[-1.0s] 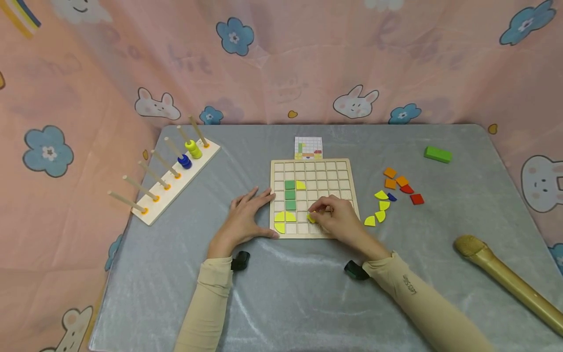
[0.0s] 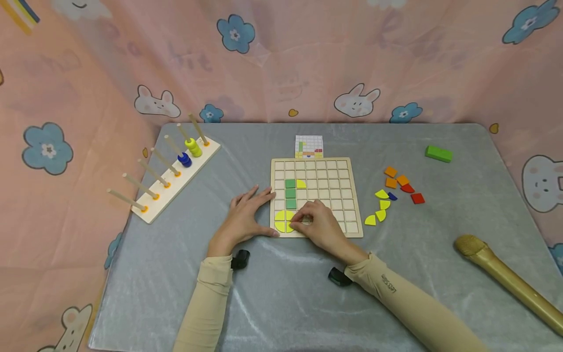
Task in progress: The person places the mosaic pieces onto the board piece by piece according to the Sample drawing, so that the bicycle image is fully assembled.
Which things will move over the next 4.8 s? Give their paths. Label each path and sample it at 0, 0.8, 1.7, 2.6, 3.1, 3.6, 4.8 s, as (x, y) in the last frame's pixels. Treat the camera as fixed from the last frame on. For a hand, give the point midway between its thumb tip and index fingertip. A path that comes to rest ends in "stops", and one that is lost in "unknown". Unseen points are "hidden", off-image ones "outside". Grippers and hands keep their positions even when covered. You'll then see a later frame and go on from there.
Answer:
orange square tile: (391, 171) (391, 171) (389, 171) (379, 170) (334, 188) (305, 212) (302, 215)
right hand: (298, 225) (307, 215) (388, 170) (383, 168) (343, 186) (312, 209) (336, 193)

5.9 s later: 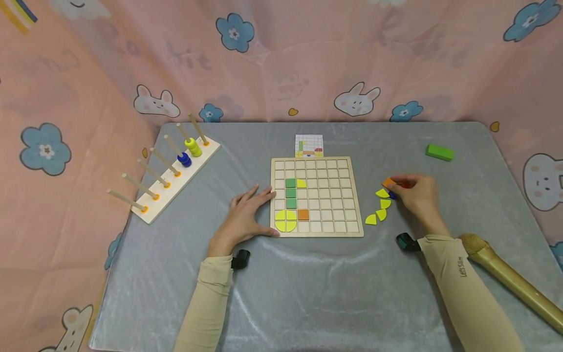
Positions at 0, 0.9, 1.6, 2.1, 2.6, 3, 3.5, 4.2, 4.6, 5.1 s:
orange square tile: (388, 183) (354, 181) (319, 209) (314, 214) stops
orange square tile: (403, 179) (403, 179) (403, 179) (403, 179) (403, 179) (403, 179) (402, 178) (400, 177) (388, 174) (348, 191)
right hand: (397, 181) (362, 177) (327, 205) (321, 212) (333, 199) (366, 177) (403, 174) (406, 175) (391, 173) (356, 187)

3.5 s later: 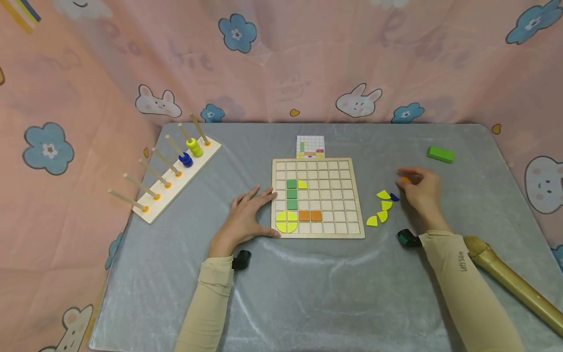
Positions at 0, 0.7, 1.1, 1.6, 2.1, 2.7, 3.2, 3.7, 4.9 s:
orange square tile: (404, 180) (402, 179) (389, 175) (350, 192) (329, 211) (328, 216) stops
blue semicircle tile: (394, 197) (394, 197) (394, 197) (394, 197) (394, 197) (394, 197) (394, 197) hidden (378, 190)
right hand: (404, 175) (408, 177) (393, 174) (358, 188) (336, 209) (333, 212) (350, 201) (390, 186) (386, 189)

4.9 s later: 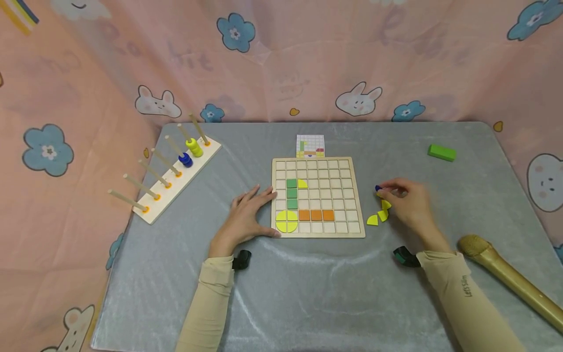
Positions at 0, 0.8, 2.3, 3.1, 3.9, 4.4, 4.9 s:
blue semicircle tile: (378, 189) (325, 214) (316, 224) stops
yellow quarter-circle tile: (380, 195) (380, 195) (380, 195) (381, 194) (384, 194) (366, 196) (340, 214)
right hand: (386, 188) (334, 213) (328, 220) (389, 189) (388, 193) (371, 193) (349, 210)

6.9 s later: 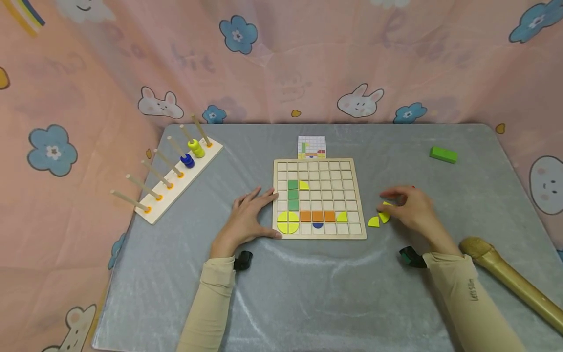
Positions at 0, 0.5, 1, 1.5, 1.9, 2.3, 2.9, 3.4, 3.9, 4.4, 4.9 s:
yellow quarter-circle tile: (386, 205) (385, 206) (380, 199) (361, 209) (354, 217) stops
yellow quarter-circle tile: (384, 217) (384, 217) (384, 217) hidden hidden hidden hidden (384, 218) (386, 217) (363, 213) (343, 226)
right hand: (385, 200) (387, 205) (380, 200) (365, 207) (361, 213) (360, 213) (366, 209) (386, 209) (390, 217) (367, 213) (350, 224)

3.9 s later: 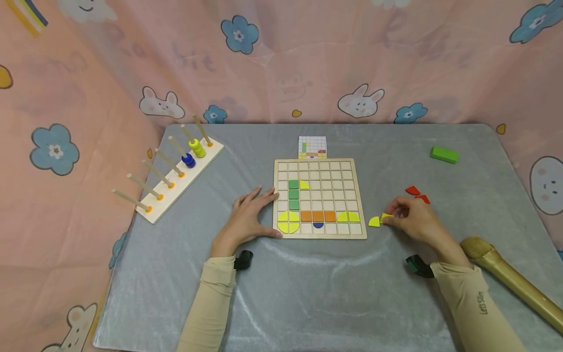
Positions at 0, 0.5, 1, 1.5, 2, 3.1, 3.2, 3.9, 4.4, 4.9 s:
yellow quarter-circle tile: (386, 217) (364, 213) (343, 226) stops
yellow quarter-circle tile: (374, 222) (374, 222) hidden hidden hidden (378, 223) (378, 223) (360, 226) (354, 227) (354, 228)
right hand: (391, 217) (368, 213) (351, 224) (351, 224) (354, 221) (379, 222) (378, 221) (368, 220) (362, 224) (363, 223)

